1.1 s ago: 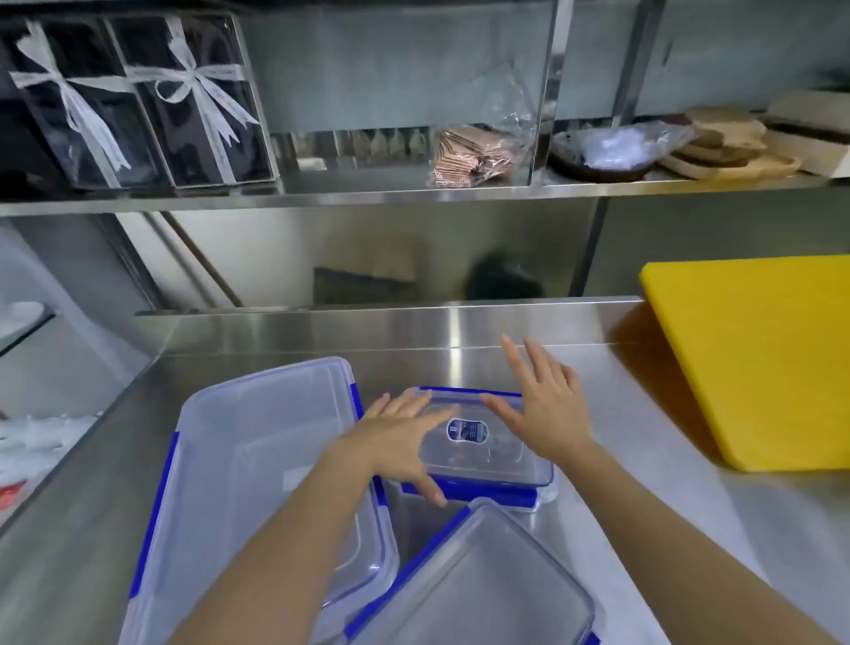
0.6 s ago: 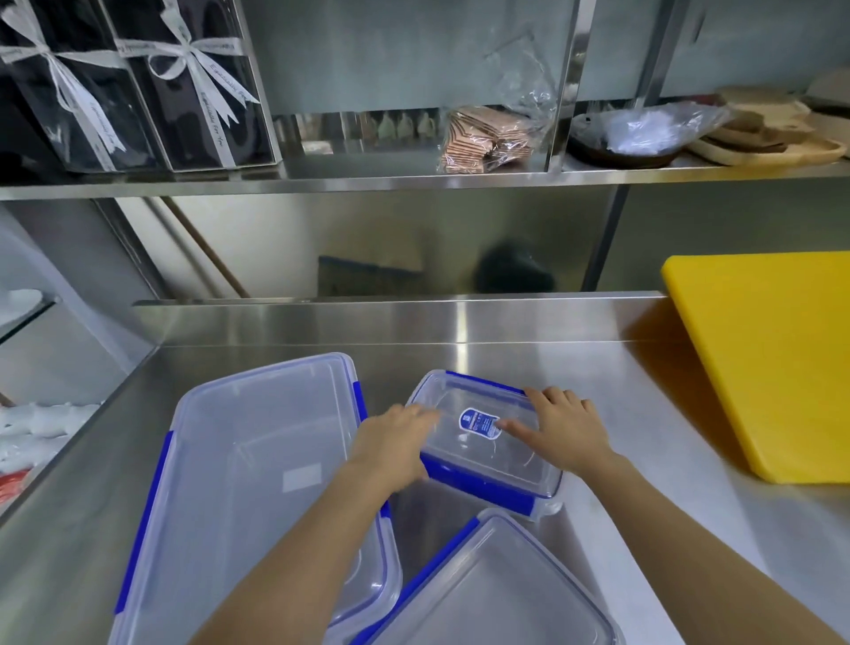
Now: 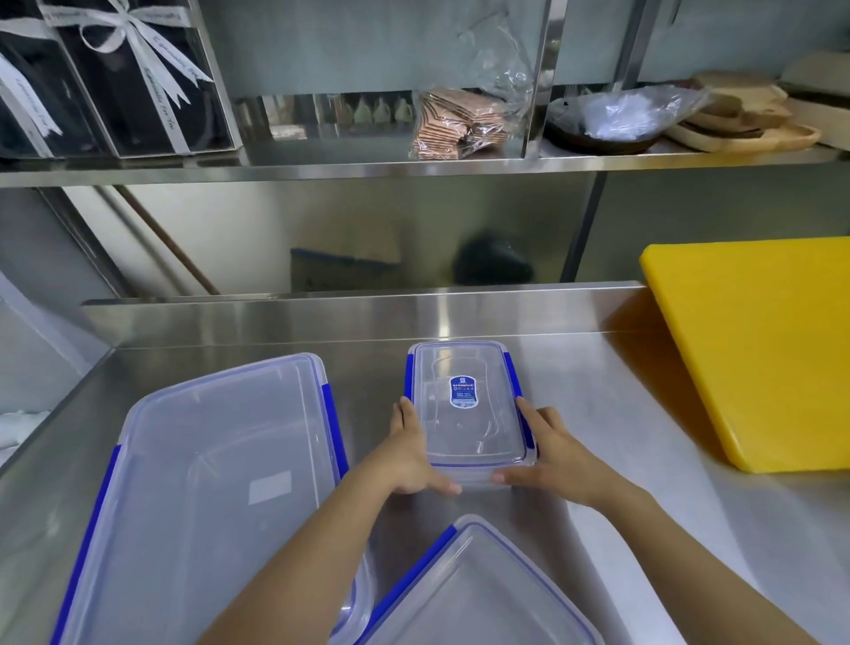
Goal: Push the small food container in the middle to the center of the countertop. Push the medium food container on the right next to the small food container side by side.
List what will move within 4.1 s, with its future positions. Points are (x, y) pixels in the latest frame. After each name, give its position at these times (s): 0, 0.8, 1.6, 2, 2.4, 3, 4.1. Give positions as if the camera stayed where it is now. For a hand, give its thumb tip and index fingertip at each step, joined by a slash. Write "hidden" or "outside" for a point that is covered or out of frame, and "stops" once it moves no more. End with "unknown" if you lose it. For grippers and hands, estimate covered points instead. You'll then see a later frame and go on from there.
small clear food container with blue clips and label: (466, 406) (458, 359) (457, 369) (457, 369) (457, 369) (457, 369) (409, 386)
medium clear food container with blue clips: (478, 601) (478, 601) outside outside outside (613, 452) (521, 376)
left hand: (462, 489)/(404, 391) (454, 411)/(418, 364) (481, 551)/(445, 540) (474, 561)/(435, 545) outside/(456, 633) (670, 556)/(580, 445) (484, 401)/(440, 349)
right hand: (487, 474)/(503, 395) (482, 404)/(501, 372) (515, 589)/(517, 552) (502, 522)/(523, 478) outside/(599, 636) (681, 440)/(681, 442) (543, 333)/(570, 316)

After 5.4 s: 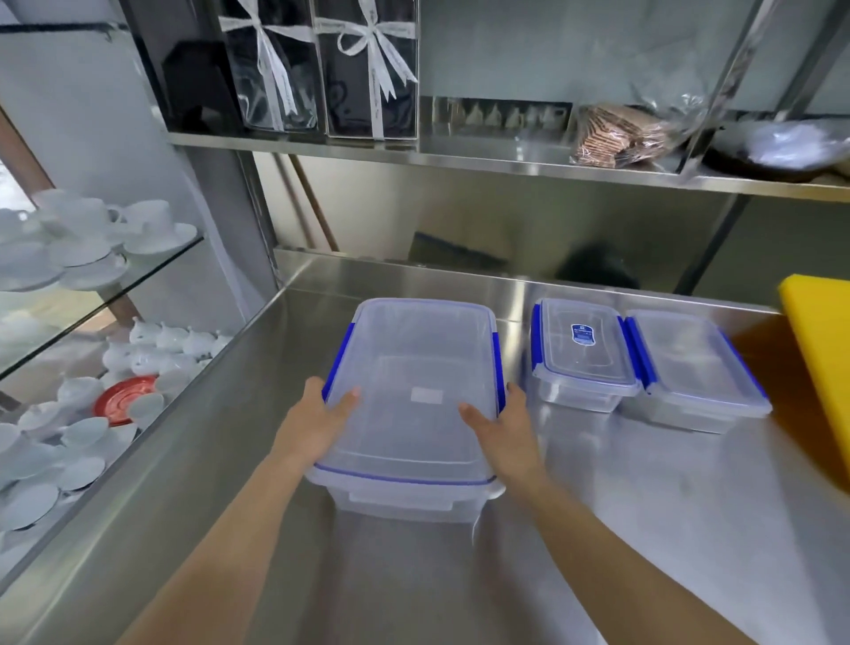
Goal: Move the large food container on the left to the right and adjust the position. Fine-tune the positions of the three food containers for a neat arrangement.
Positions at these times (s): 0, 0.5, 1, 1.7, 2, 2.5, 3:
small clear food container with blue clips and label: (583, 352) (583, 352) (583, 352) (583, 352) (583, 352) (580, 348) (601, 351)
large clear food container with blue clips: (414, 399) (435, 353) (435, 350) (376, 338) (384, 334) stops
left hand: (358, 386)/(336, 397) (386, 326)/(372, 339) (386, 325)/(373, 332) (323, 316)/(323, 325) (377, 274)/(363, 262) (557, 352)/(540, 334) (584, 360)/(560, 343)
right hand: (454, 403)/(484, 390) (472, 342)/(497, 335) (474, 342)/(499, 332) (408, 327)/(446, 318) (498, 327)/(519, 320) (587, 367)/(616, 354) (609, 372)/(638, 359)

